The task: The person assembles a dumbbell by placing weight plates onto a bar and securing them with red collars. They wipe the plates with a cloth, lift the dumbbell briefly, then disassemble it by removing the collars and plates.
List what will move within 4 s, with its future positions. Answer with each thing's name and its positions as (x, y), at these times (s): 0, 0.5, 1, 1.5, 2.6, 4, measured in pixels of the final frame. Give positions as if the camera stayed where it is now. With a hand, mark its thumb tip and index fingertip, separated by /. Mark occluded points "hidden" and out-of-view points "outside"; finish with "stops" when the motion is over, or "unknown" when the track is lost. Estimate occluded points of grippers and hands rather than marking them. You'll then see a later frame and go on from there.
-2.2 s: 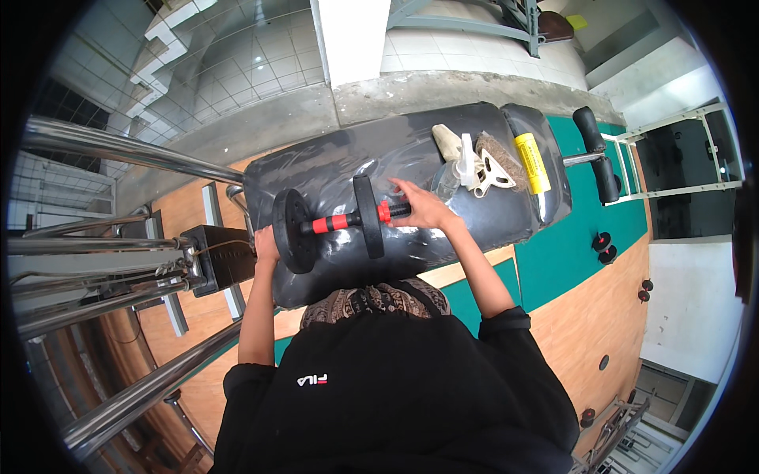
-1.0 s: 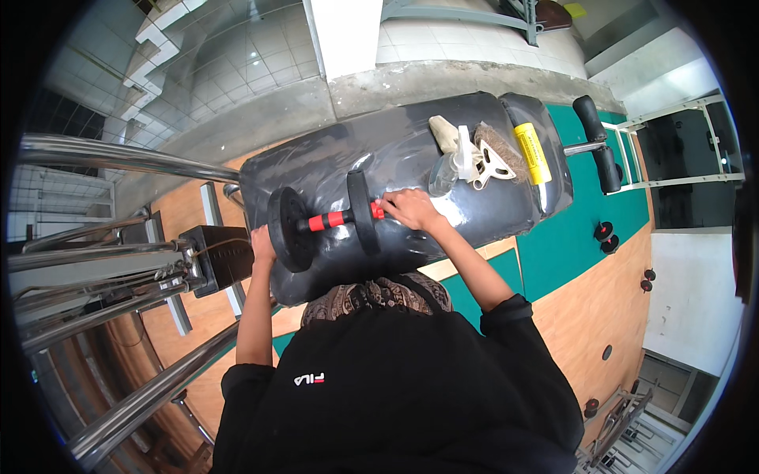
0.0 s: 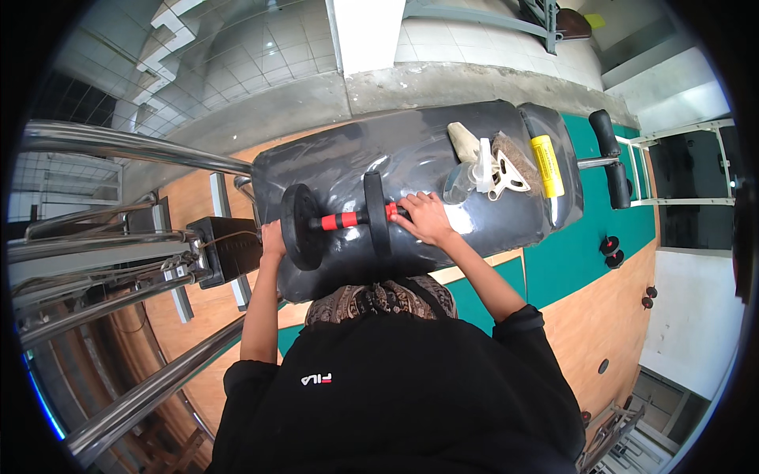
black and red dumbbell: (342, 220) (342, 220) (344, 219) (349, 218) (367, 365) outside
left hand: (291, 233)/(284, 228) (293, 232)/(286, 227) (298, 230)/(292, 224) (295, 237)/(287, 227) (387, 406)/(383, 403) outside
right hand: (395, 217)/(404, 207) (396, 214)/(405, 209) (396, 211)/(406, 210) (405, 225)/(410, 207) (366, 322)/(361, 314) outside

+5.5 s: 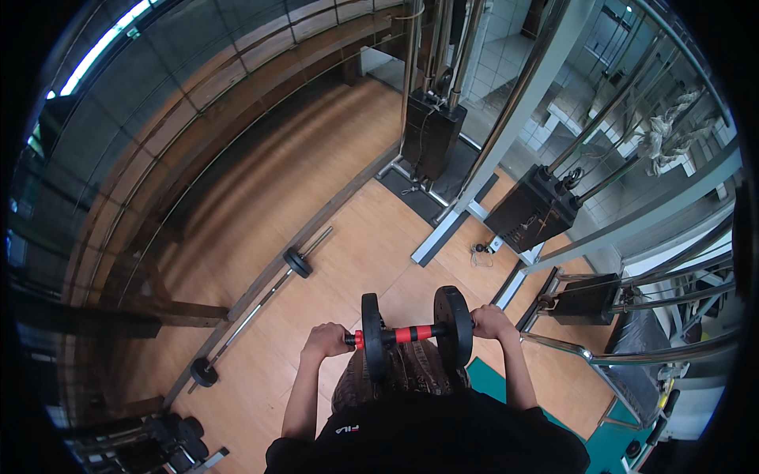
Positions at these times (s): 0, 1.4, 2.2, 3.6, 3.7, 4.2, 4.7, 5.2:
black and red dumbbell: (413, 334) (383, 220) (391, 197) stops
left hand: (352, 350)/(347, 342) (359, 212)/(361, 211) (373, 199)/(373, 185) (360, 201)/(364, 200) (366, 198)/(370, 197) (440, 291)/(444, 292) (429, 353)/(436, 354) (406, 443)/(407, 444)
right hand: (466, 331)/(470, 326) (401, 244)/(404, 246) (406, 226)/(413, 219) (356, 331)/(361, 334) (350, 334)/(355, 338) (280, 312)/(281, 309) (297, 347)/(297, 343) (338, 400)/(335, 398)

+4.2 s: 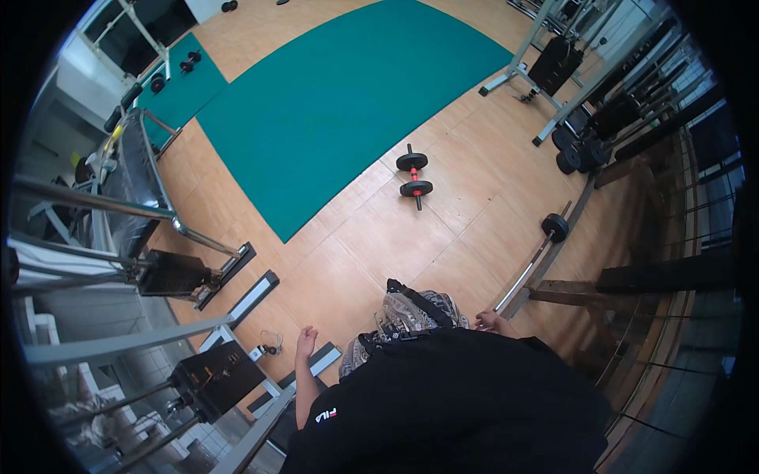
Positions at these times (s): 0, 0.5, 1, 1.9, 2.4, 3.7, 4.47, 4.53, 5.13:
black and red dumbbell: (414, 175) (414, 175) (414, 175) (403, 194) (397, 190) (253, 124) (180, 134) (178, 137) (128, 194)
red screw collar: hidden hidden hidden hidden (425, 204) hidden hidden hidden (136, 167)
black weight plate: (416, 188) (416, 188) (416, 188) (411, 209) (417, 202) (262, 97) (185, 111) (182, 114) (133, 174)
left hand: (314, 329)/(310, 326) (330, 268)/(323, 264) (360, 166)/(359, 163) (392, 173)/(393, 171) (365, 186)/(362, 185) (233, 159)/(230, 164) (173, 159)/(172, 166) (168, 165)/(167, 171) (123, 223)/(123, 222)
right hand: (475, 315)/(474, 316) (461, 280)/(460, 283) (424, 220)/(426, 221) (407, 219)/(412, 221) (423, 198)/(428, 204) (261, 88)/(276, 88) (184, 105)/(196, 101) (179, 110)/(190, 105) (130, 167)/(138, 166)

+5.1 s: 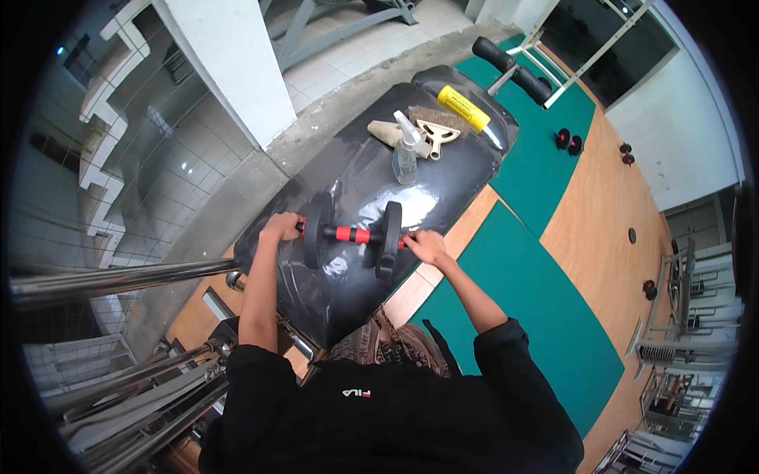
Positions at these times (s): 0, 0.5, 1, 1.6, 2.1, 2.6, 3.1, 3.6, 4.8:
red screw collar: (402, 242) (398, 238) (394, 235) (388, 239) (392, 234) (398, 231) (405, 234) (412, 232) (417, 233)
black weight plate: (389, 239) (391, 222) stops
left hand: (299, 237)/(303, 226) (404, 225)/(389, 196) (395, 227)/(393, 203) (392, 229)/(390, 206) (390, 224)/(388, 200) stops
right hand: (401, 237)/(406, 243) (397, 230)/(394, 233) (391, 243)/(396, 226) (388, 245)/(392, 230) (396, 228)/(403, 224) (403, 204)/(397, 212) (402, 216)/(400, 219) (408, 215)/(406, 210) (421, 218)/(414, 216)

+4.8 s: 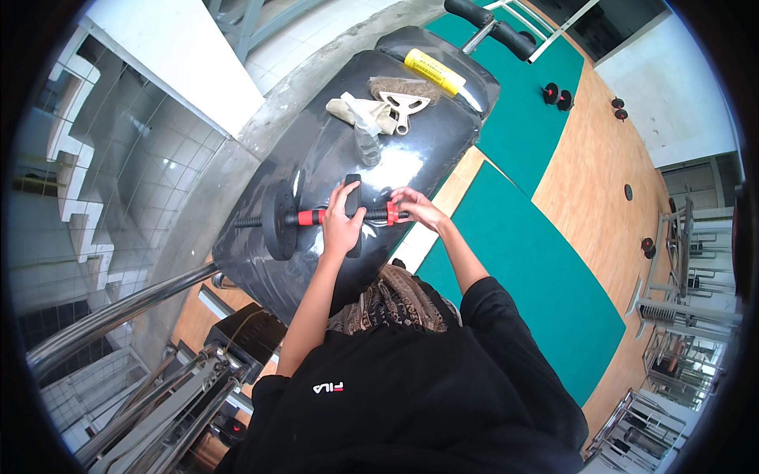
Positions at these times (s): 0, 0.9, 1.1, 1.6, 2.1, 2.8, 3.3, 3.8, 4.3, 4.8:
red screw collar: (391, 213) (395, 214) (395, 214) (396, 213) (399, 214) (398, 212) (401, 212) (401, 215) (405, 213) (408, 213)
right hand: (393, 199)/(387, 195) (393, 205)/(395, 189) (388, 211)/(393, 191) (398, 199)/(398, 191) (398, 197)/(396, 192) (395, 210)/(390, 200) (407, 195)/(403, 194) (397, 208)/(392, 206) (400, 212)/(396, 199) (398, 223)/(394, 207)

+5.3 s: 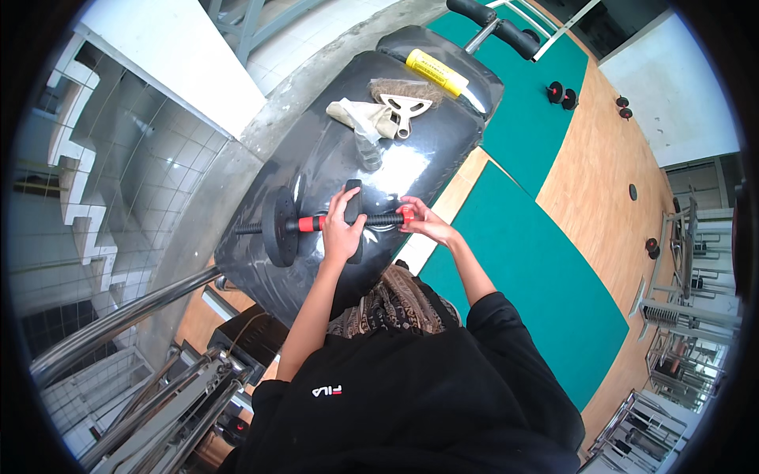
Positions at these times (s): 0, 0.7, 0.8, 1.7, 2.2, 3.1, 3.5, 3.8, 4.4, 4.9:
black and red dumbbell: (315, 223) (315, 228) (314, 229) (316, 223) (318, 226) (317, 222) (320, 224) (319, 226) (311, 255) (310, 261)
red screw collar: (407, 217) (406, 224) (407, 224) (392, 181) (328, 166) (336, 167) stops
black weight plate: (353, 213) (353, 220) (352, 221) (354, 211) (357, 214) (366, 217) (369, 208) (435, 229) (395, 214) (357, 212)
left hand: (361, 215)/(356, 189) (359, 222)/(354, 194) (359, 222)/(354, 194) (362, 219)/(355, 192) (367, 225)/(360, 196) (336, 227)/(334, 216) (343, 229)/(336, 216) (343, 232)/(339, 221) (327, 263)/(330, 255) (326, 275)/(329, 264)
right hand: (402, 214)/(400, 197) (407, 210)/(399, 205) (409, 206)/(401, 201) (396, 188)/(381, 171) (335, 177)/(329, 167) (364, 230)/(385, 206) (371, 223)/(389, 198) (439, 231)/(461, 213) (405, 216)/(421, 190) (377, 217)/(394, 212)

